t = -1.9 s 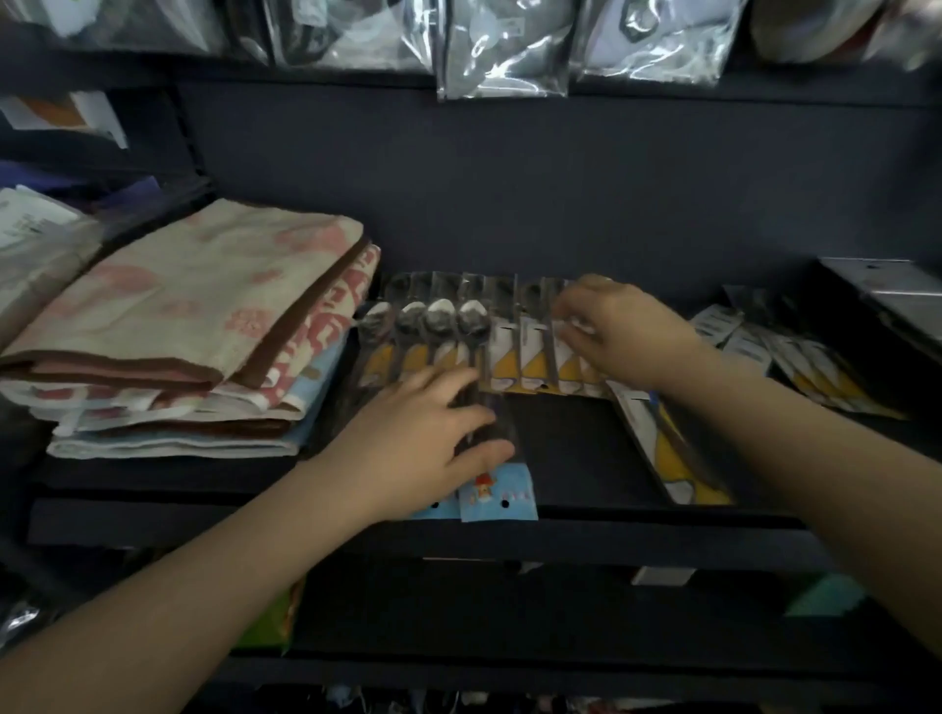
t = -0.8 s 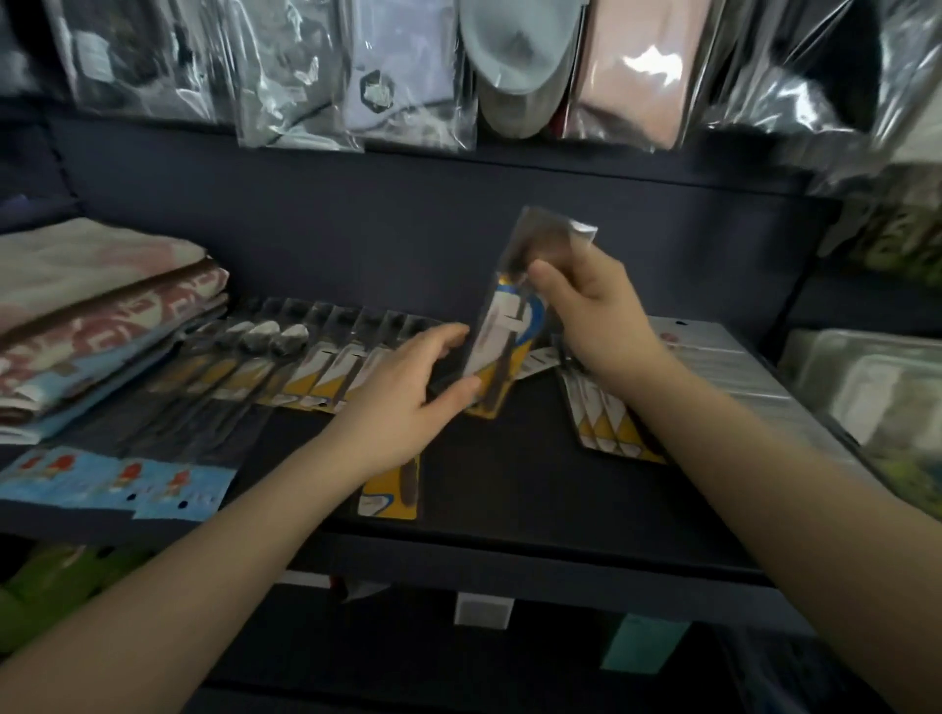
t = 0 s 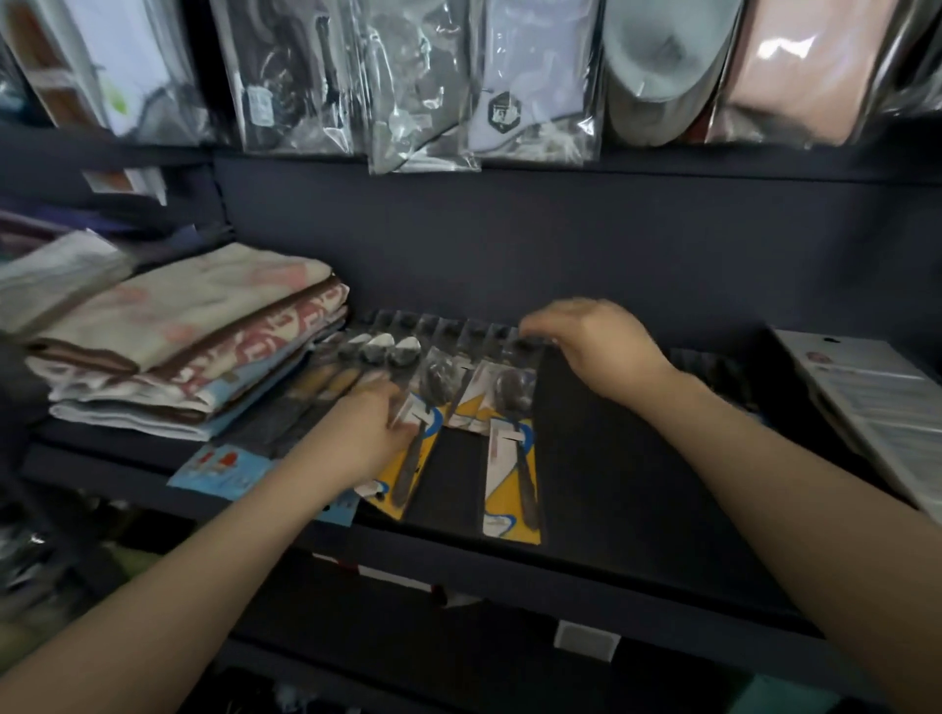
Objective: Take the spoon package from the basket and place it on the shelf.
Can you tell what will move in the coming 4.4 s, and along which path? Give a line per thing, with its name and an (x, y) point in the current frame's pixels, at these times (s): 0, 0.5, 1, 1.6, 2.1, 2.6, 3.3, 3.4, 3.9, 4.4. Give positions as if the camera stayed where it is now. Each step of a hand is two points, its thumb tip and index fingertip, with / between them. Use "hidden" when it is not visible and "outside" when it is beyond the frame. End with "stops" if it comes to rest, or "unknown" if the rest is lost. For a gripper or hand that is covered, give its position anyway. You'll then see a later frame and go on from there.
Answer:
yellow-card spoon package: (511, 458) (511, 458) (513, 462) (470, 442) (472, 451) (490, 447) stops
yellow-card spoon package: (414, 437) (389, 443) (399, 421) stops
yellow-card spoon package: (536, 336) (459, 402) (442, 438) (429, 441) (444, 438) (439, 427) stops
yellow-card spoon package: (754, 431) (754, 431) (754, 431) (754, 431) (754, 431) (749, 435) (707, 482) (709, 479) (646, 428) (556, 391)
yellow-card spoon package: (728, 426) (728, 426) (728, 426) (728, 426) (728, 426) (725, 425) (676, 476) (676, 474) (613, 434) (452, 422)
yellow-card spoon package: (700, 417) (700, 417) (700, 417) (700, 417) (700, 417) (702, 412) (638, 474) (633, 473) (574, 431) (410, 427)
left hand: (419, 415)/(406, 391) (406, 409)/(414, 406) (428, 487)/(454, 426) (427, 511)/(458, 427) (454, 536)/(490, 444) (552, 446)/(577, 380) (625, 458)/(615, 418) (635, 451)/(622, 416) (582, 415)/(606, 404) (441, 392)/(451, 393)
right hand: (564, 332)/(518, 323) (474, 327)/(476, 311) (522, 362)/(511, 358) (505, 363)/(494, 357) (501, 389)/(524, 373) (671, 404)/(721, 392) (618, 448)/(644, 412) (621, 442)/(636, 427) (618, 377)/(605, 387) (550, 368)/(552, 369)

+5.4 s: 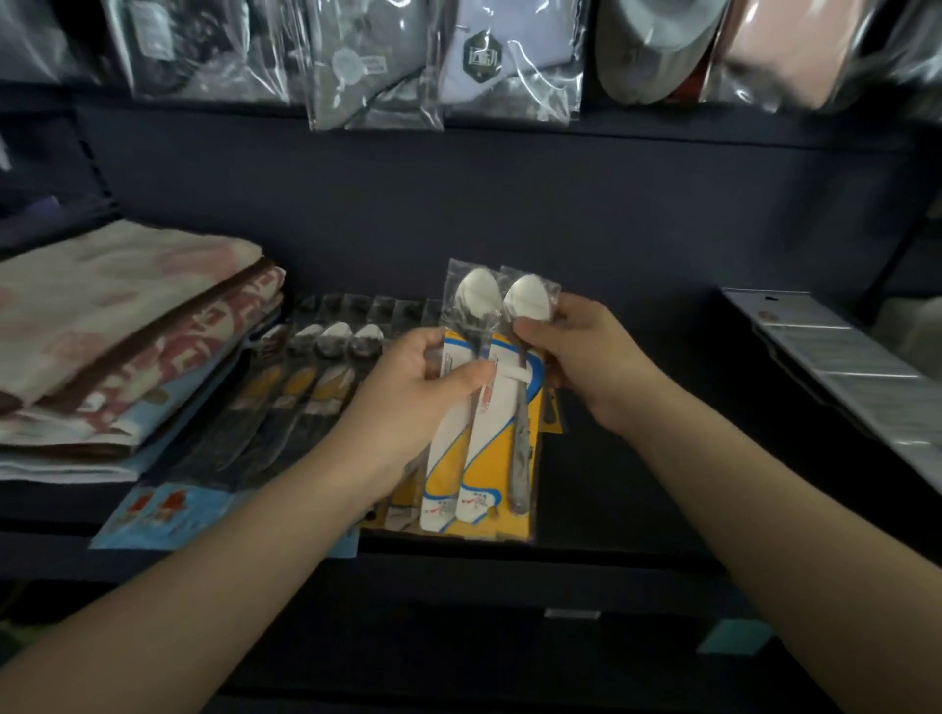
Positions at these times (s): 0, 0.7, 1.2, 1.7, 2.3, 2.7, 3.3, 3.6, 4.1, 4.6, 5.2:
yellow-card spoon package: (389, 422) (389, 422) (389, 422) (389, 422) (389, 422) (389, 422) (389, 422) (389, 422) (389, 422) (372, 447) (380, 427)
yellow-card spoon package: (429, 420) (429, 420) (429, 420) (429, 420) (429, 420) (429, 420) (429, 420) (429, 420) (429, 420) (410, 453) (425, 436)
yellow-card spoon package: (551, 409) (551, 409) (543, 376) (538, 354) (534, 335) stops
yellow-card spoon package: (508, 397) (523, 436) (528, 443) (528, 443) (523, 441) (513, 441) (507, 442) (502, 445) stops
yellow-card spoon package: (458, 397) (392, 451) (440, 470) (557, 469) (583, 441) (562, 442) (552, 451) (546, 452) (548, 460) (540, 456) (540, 456)
left hand: (487, 363)/(478, 338) (423, 391)/(422, 362) (452, 412)/(460, 387) (546, 421)/(559, 400) (519, 543)/(537, 443) (490, 526)/(493, 424) (490, 522)/(510, 437) (494, 530)/(501, 432) (482, 533)/(500, 446) (386, 540)/(414, 420) (373, 517)/(398, 434)
right hand: (515, 324)/(509, 320) (536, 364)/(533, 379) (548, 373)/(561, 375) (549, 328)/(547, 343) (570, 340)/(560, 351) (563, 344)/(559, 339) (514, 343)/(506, 345) (502, 341)/(495, 338) (512, 368)/(512, 340) (435, 337)/(433, 314) (403, 355)/(411, 322)

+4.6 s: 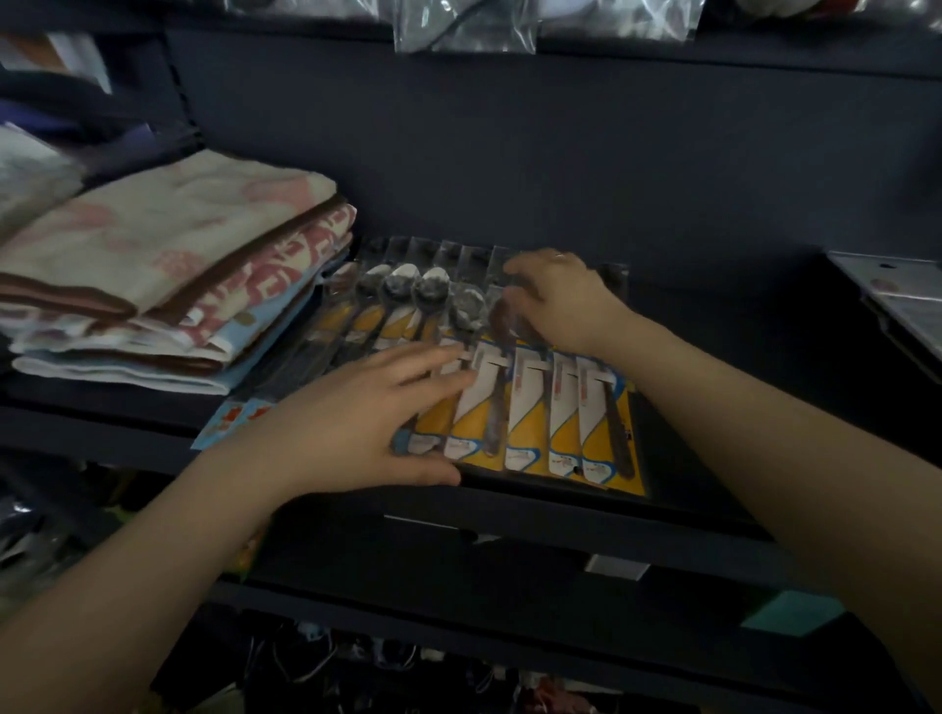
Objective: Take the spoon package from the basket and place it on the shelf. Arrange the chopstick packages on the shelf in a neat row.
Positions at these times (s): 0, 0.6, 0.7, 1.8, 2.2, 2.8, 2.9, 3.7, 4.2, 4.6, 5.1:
yellow-card spoon package: (481, 395) (494, 383) (497, 384) (481, 372) stops
brown chopstick package: (898, 294) (898, 294) (898, 294) outside outside outside outside outside outside outside outside
left hand: (465, 470)/(487, 363) (444, 451)/(468, 376) (444, 450)/(470, 373) outside/(940, 377) outside/(939, 364) outside/(919, 353) outside/(929, 337) outside/(933, 395) outside outside outside
right hand: (508, 284)/(506, 261) (471, 301)/(481, 269) (470, 299)/(479, 269) outside outside outside outside outside outside outside outside

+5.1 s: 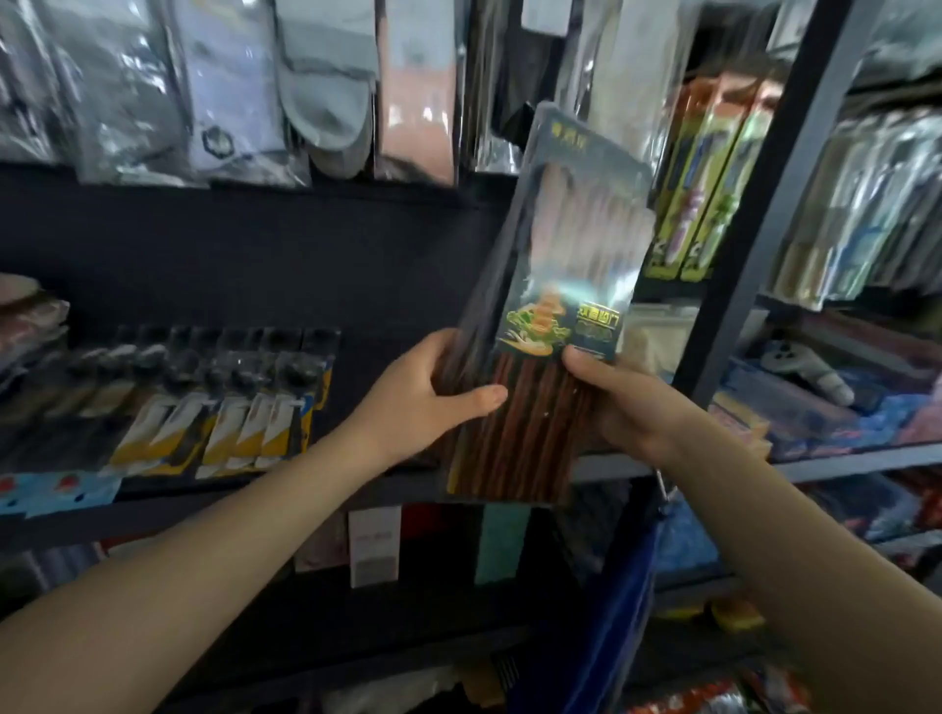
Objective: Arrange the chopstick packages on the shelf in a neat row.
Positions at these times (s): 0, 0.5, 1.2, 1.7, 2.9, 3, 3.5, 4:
brown chopstick package: (548, 309) (518, 290) (521, 287) (513, 277) (542, 387) (542, 386) (540, 378) (567, 381)
stack of chopstick packages: (478, 324) (490, 266) (550, 247) (536, 252) (585, 430) (588, 426) (571, 421) (595, 425)
left hand: (511, 387)/(487, 336) (489, 342)/(456, 315) (519, 215)/(482, 175) (510, 277)/(473, 230) (526, 378)/(513, 370) (523, 376)/(492, 359) (525, 370)/(498, 351) (565, 367)/(534, 356)
right hand: (559, 358)/(542, 348) (522, 338)/(523, 307) (550, 181)/(565, 159) (528, 271)/(538, 241) (537, 367)/(548, 376) (550, 370)/(560, 355) (571, 444)/(572, 365) (596, 449)/(583, 373)

